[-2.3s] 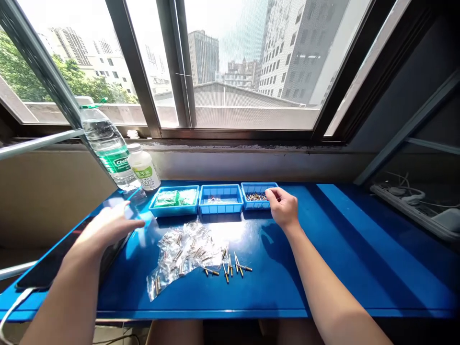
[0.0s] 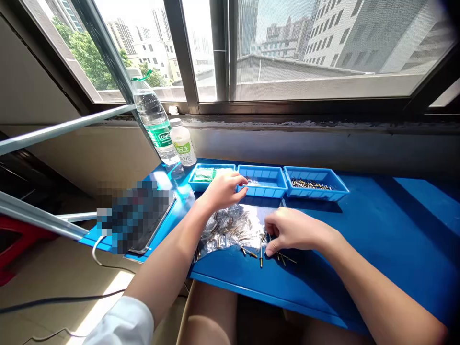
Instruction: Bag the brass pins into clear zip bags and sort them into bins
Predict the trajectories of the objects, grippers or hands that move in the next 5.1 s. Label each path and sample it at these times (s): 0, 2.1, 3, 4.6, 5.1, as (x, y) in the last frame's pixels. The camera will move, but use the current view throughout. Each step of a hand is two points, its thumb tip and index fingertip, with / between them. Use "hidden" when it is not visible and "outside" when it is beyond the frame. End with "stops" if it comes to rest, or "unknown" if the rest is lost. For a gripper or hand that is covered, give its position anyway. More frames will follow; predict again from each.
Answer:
black smartphone: (151, 224) (143, 229) (139, 235) (127, 241) (126, 238)
left hand: (246, 189)/(247, 187) (148, 235)/(129, 219) (138, 250)/(128, 243) (133, 232)/(111, 228) (137, 245)/(116, 226)
right hand: (267, 256)/(274, 240) (312, 178)/(313, 181) stops

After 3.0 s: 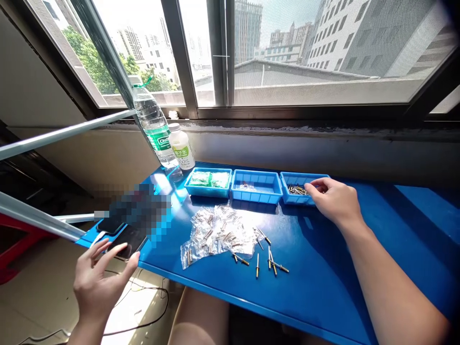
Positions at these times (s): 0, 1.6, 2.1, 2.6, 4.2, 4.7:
black smartphone: (134, 237) (123, 243) (122, 239) (120, 218) hidden hidden
left hand: (132, 252)/(122, 245) (128, 234)/(108, 229) (132, 247)/(113, 228) (120, 233)/(108, 212) unknown

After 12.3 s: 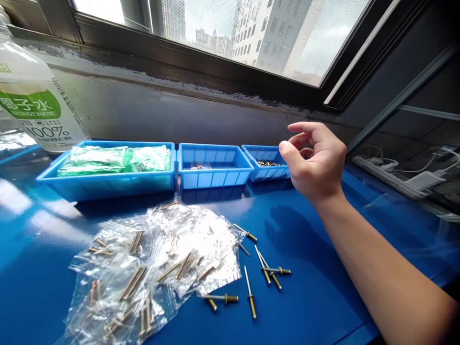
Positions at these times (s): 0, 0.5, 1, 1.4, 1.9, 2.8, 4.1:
brass pin with silver stem: (246, 233) (246, 233) (246, 233) (246, 233) (242, 231) (236, 227) (222, 193)
right hand: (281, 145)/(285, 132) (277, 147)/(280, 134) (271, 152)/(272, 139) (236, 186)/(233, 176) (220, 214)/(215, 204) (243, 236)/(246, 237) (235, 195)/(227, 200)

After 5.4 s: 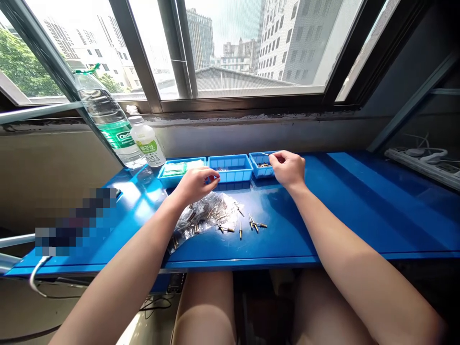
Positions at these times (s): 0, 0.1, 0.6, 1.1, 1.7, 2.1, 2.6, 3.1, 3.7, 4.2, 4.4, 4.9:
brass pin with silver stem: (239, 211) (239, 211) (239, 211) (239, 211) (239, 205) (235, 198) (230, 187) (230, 182) (231, 180) (267, 152) (270, 157) hidden
left hand: (219, 179)/(220, 180) (220, 182)/(221, 183) (216, 181)/(218, 182) (220, 179)/(206, 190) (220, 184)/(218, 187) (220, 184)/(219, 186) (230, 190)/(232, 190) (227, 184)/(226, 185) (228, 183)/(222, 185) (219, 176)/(218, 178) (219, 178)/(219, 179) (220, 182)/(221, 183)
right hand: (271, 156)/(269, 159) (276, 156)/(274, 158) (272, 160)/(272, 162) (252, 176)/(252, 178) (243, 201)/(234, 197) (243, 192)/(230, 188) (230, 188)/(227, 187) (232, 182)/(230, 182) (237, 179)/(235, 181) (270, 155)/(269, 158) (273, 159)/(271, 163) (261, 163)/(259, 166)

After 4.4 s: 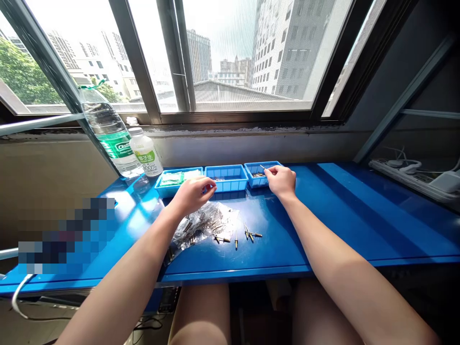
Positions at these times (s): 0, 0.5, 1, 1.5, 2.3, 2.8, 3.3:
brass pin with silver stem: (247, 233) (247, 233) (247, 233) (244, 227) (232, 198) (227, 195) (230, 189)
left hand: (215, 188)/(215, 189) (216, 192)/(217, 193) (214, 198)/(221, 199) (216, 200)/(220, 200) (222, 200)/(223, 200) (225, 197)/(223, 199) (225, 198)/(221, 199)
right hand: (266, 169)/(265, 173) (255, 173)/(254, 176) (238, 212)/(239, 211) (239, 232)/(239, 229) (231, 198)/(235, 201) (228, 194)/(230, 194) (235, 189)/(234, 191)

